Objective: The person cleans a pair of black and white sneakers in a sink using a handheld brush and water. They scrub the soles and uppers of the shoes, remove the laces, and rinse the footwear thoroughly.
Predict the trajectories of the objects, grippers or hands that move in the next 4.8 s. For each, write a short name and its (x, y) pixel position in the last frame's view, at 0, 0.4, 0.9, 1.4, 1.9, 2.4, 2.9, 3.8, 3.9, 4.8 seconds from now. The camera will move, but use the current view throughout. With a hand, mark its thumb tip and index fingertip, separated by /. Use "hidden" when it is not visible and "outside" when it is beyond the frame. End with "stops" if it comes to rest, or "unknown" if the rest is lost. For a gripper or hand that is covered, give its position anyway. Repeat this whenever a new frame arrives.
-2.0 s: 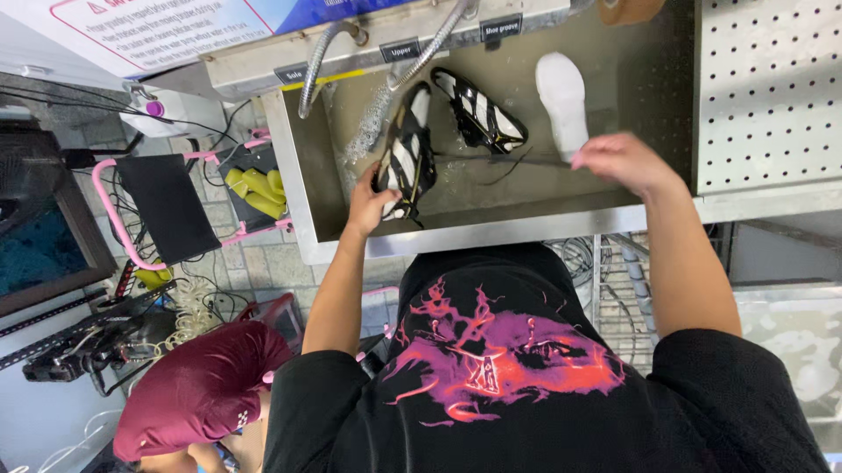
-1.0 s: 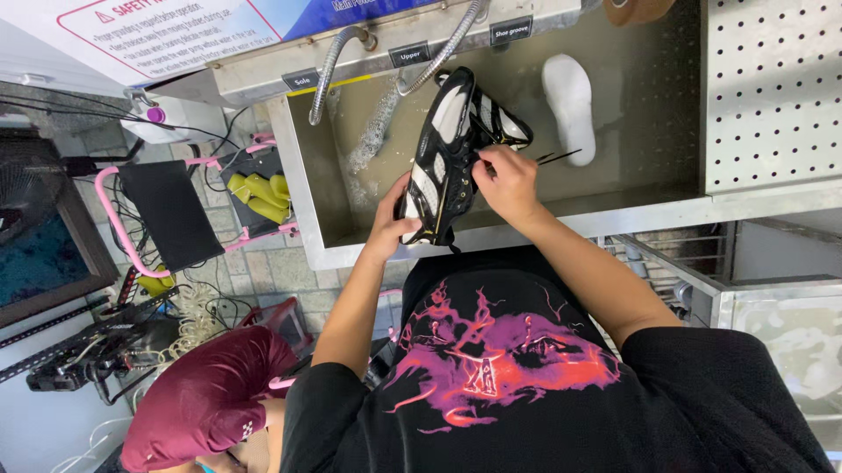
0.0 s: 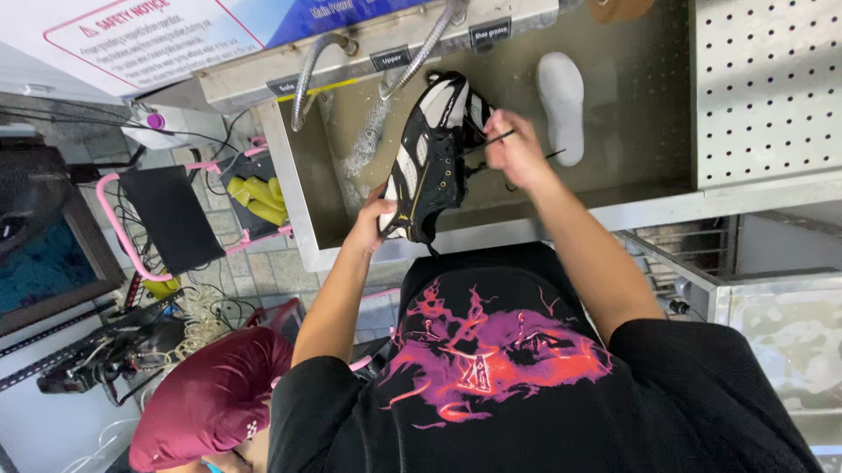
black and white sneaker: (428, 160) (415, 166) (390, 166) (391, 172) (403, 167) (395, 165) (409, 173) (429, 153) (427, 151) (412, 153)
black shoelace: (484, 147) (464, 169) (473, 156) (490, 144) (466, 187) (463, 164) (438, 168) (471, 168) (467, 169) (461, 167)
left hand: (390, 205)/(405, 175) (378, 209)/(393, 183) (353, 212)/(366, 184) (358, 208)/(379, 197) (368, 211)/(389, 194) (364, 218)/(376, 190) (408, 217)/(399, 173) (426, 189)/(410, 159) (428, 189)/(408, 158) (425, 191)/(391, 160)
right hand: (500, 108)/(494, 127) (459, 168)/(465, 182) (524, 134)/(532, 135) (573, 93)/(571, 97) (445, 178)/(449, 186) (476, 169)/(471, 143) (434, 188)/(429, 182) (510, 151)/(509, 170) (480, 173)/(482, 183) (501, 175)/(501, 172)

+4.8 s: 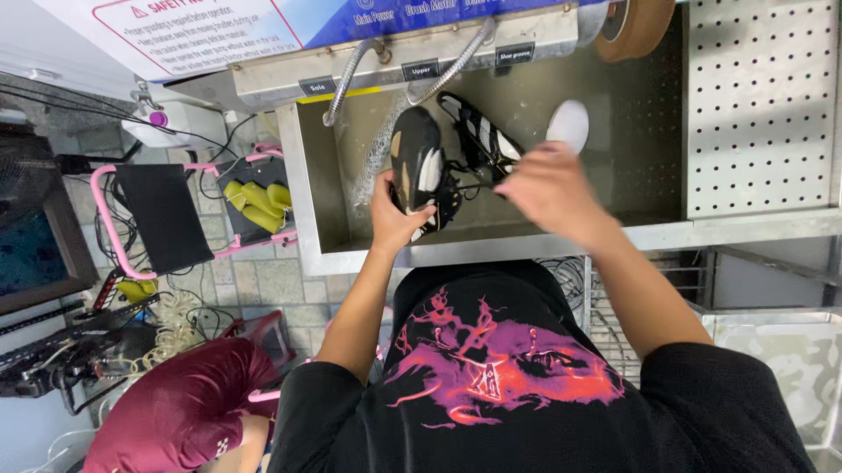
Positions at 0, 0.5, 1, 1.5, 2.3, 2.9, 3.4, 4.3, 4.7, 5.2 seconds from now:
black and white sneaker: (421, 171) (408, 182) (387, 174) (373, 199) (415, 175) (397, 190) (401, 185) (390, 187) (404, 182) (419, 187)
black shoelace: (471, 185) (457, 177) (467, 178) (458, 178) (448, 173) (471, 171) (450, 189) (488, 166) (466, 179) (440, 186)
left hand: (431, 207)/(399, 176) (422, 218)/(391, 184) (404, 200)/(374, 180) (380, 231)/(364, 197) (409, 217)/(396, 171) (391, 221)/(380, 174) (391, 223)/(385, 173) (382, 217)/(379, 180) (396, 212)/(392, 177) (419, 219)/(413, 191)
right hand: (509, 195)/(509, 192) (473, 201)/(487, 162) (527, 188)/(536, 187) (503, 182)/(515, 171) (463, 162)/(470, 161) (525, 115)/(508, 131) (449, 186)/(445, 181) (579, 132)/(581, 130) (521, 177)/(540, 131) (443, 194)/(444, 187)

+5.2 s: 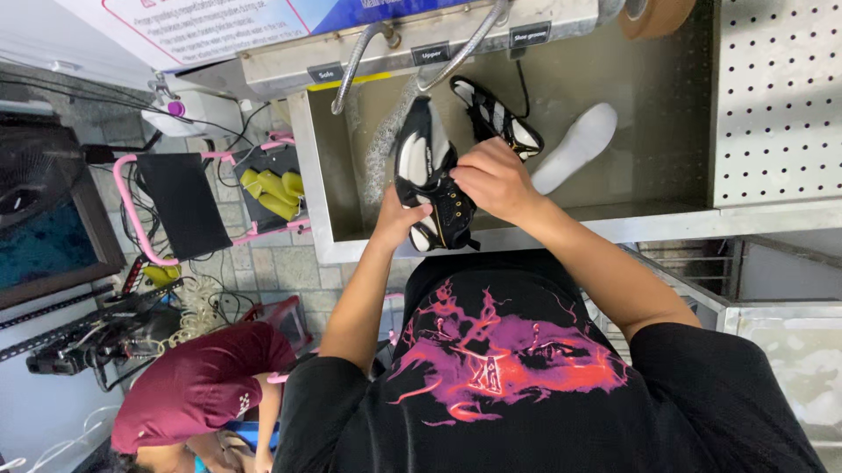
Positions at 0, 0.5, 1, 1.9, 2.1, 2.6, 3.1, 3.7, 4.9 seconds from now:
black and white sneaker: (432, 175) (438, 167) (396, 165) (397, 156) (392, 164) (418, 172) (426, 170) (409, 174) (400, 178)
black shoelace: (451, 173) (464, 167) (486, 138) (501, 143) (516, 139) (447, 168) (453, 169) (487, 153) (487, 155)
left hand: (431, 207)/(426, 179) (435, 195)/(428, 169) (400, 177)/(383, 168) (400, 172)/(386, 155) (396, 184)/(384, 167) (406, 204)/(403, 164) (407, 201)/(409, 154) (398, 191)/(401, 168) (381, 193)/(390, 165)
right hand: (455, 182)/(455, 174) (477, 162)/(480, 153) (605, 99)/(597, 91) (617, 142)/(618, 159) (683, 123)/(673, 142) (464, 172)/(459, 155) (460, 174)/(466, 165) (550, 105)/(559, 111) (569, 124)/(574, 124)

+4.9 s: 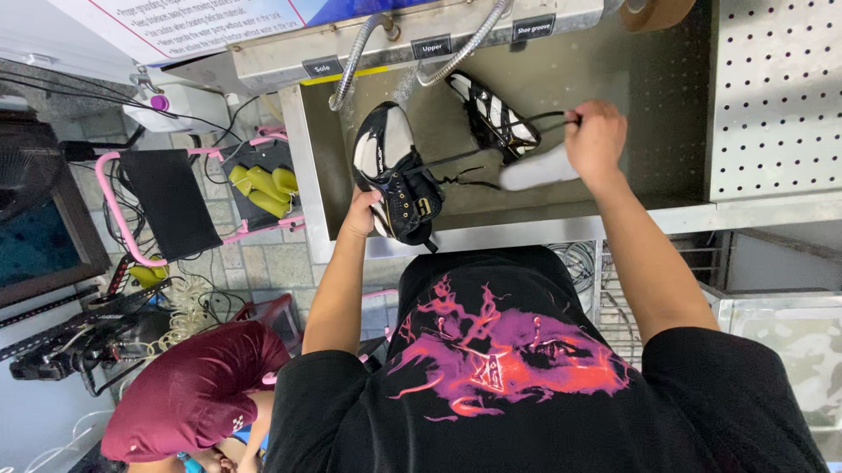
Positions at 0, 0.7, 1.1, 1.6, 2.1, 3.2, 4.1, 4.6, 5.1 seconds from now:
black and white sneaker: (396, 175) (426, 173) (433, 170) (447, 159) (444, 180) (399, 178) (401, 167) (405, 164) (432, 162)
black shoelace: (484, 150) (450, 162) (457, 165) (475, 143) (474, 176) (500, 148) (517, 112) (448, 146) (459, 165)
left hand: (377, 190)/(385, 161) (413, 197)/(422, 171) (419, 191)/(422, 166) (435, 177)/(440, 161) (433, 193)/(434, 175) (393, 195)/(387, 171) (395, 182)/(385, 165) (401, 188)/(391, 161) (432, 190)/(414, 157)
right hand: (567, 119)/(572, 118) (453, 165)/(450, 158) (465, 164)/(465, 160) (487, 134)/(486, 133) (483, 177)/(481, 166) (608, 114)/(618, 93) (658, 45)/(652, 58) (556, 142)/(604, 105) (453, 183)/(465, 184)

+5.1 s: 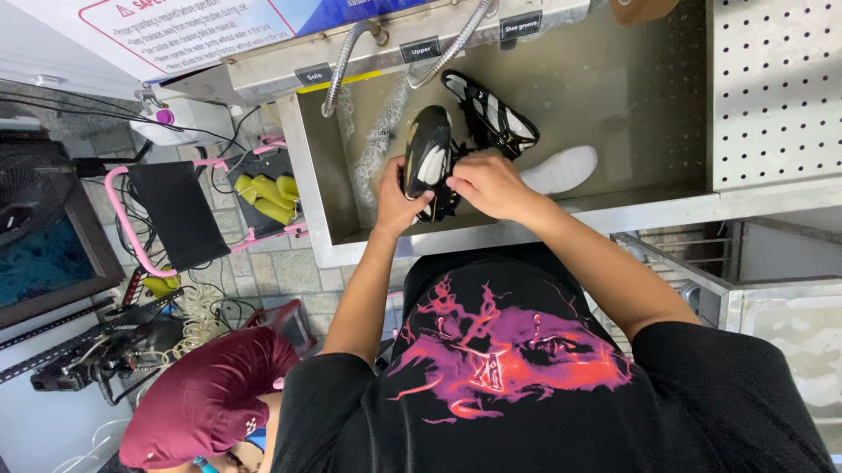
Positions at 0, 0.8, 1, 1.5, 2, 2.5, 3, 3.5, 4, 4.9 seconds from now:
black and white sneaker: (430, 163) (418, 163) (421, 164) (422, 169) (418, 170) (423, 164) (425, 172) (424, 176) (424, 177) (411, 174)
black shoelace: (457, 164) (448, 156) (454, 157) (457, 154) (442, 156) (450, 153) (445, 158) (446, 163) (448, 167) (460, 156)
left hand: (431, 191)/(412, 158) (404, 189)/(407, 159) (406, 191)/(409, 161) (400, 185)/(416, 161) (395, 185)/(422, 168) (410, 192)/(414, 156) (409, 194)/(408, 156) (407, 200)/(420, 167) (403, 200)/(422, 172) (390, 192)/(408, 167)
right hand: (451, 182)/(463, 183) (449, 151)/(454, 146) (457, 146)/(458, 153) (464, 133)/(458, 134) (448, 166)/(449, 151) (459, 152)/(455, 143) (449, 165)/(452, 112) (450, 175)/(456, 111) (454, 177)/(447, 92) (492, 137)/(479, 137)

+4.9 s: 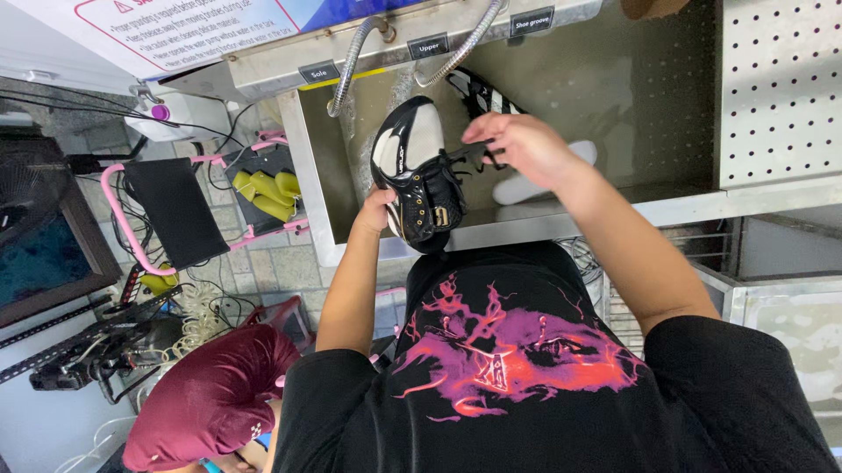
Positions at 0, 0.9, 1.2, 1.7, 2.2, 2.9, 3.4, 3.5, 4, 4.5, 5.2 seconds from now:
black and white sneaker: (414, 172) (402, 164) (426, 168) (423, 167) (418, 168) (410, 168) (380, 166) (378, 163) (381, 165) (408, 170) (364, 160)
black shoelace: (466, 155) (502, 119) (471, 154) (465, 157) (457, 150) (466, 147) (534, 106) (543, 101) (501, 103) (455, 162) (591, 116)
left hand: (393, 190)/(411, 165) (385, 174)/(395, 156) (401, 183)/(417, 155) (394, 174)/(422, 167) (394, 182)/(406, 150) (387, 185)/(396, 162) (366, 174)/(373, 165) (368, 169)/(374, 161) (363, 175)/(370, 160) (389, 194)/(401, 165) (360, 183)/(354, 153)
right hand: (498, 136)/(485, 136) (649, 62)/(655, 69) (478, 165)/(476, 150) (489, 138)/(488, 142) (465, 161)/(470, 154) (488, 130)/(481, 136) (683, 55)/(675, 69) (716, 46)/(706, 55) (607, 89)/(615, 91) (466, 153)/(467, 150) (638, 69)/(643, 72)

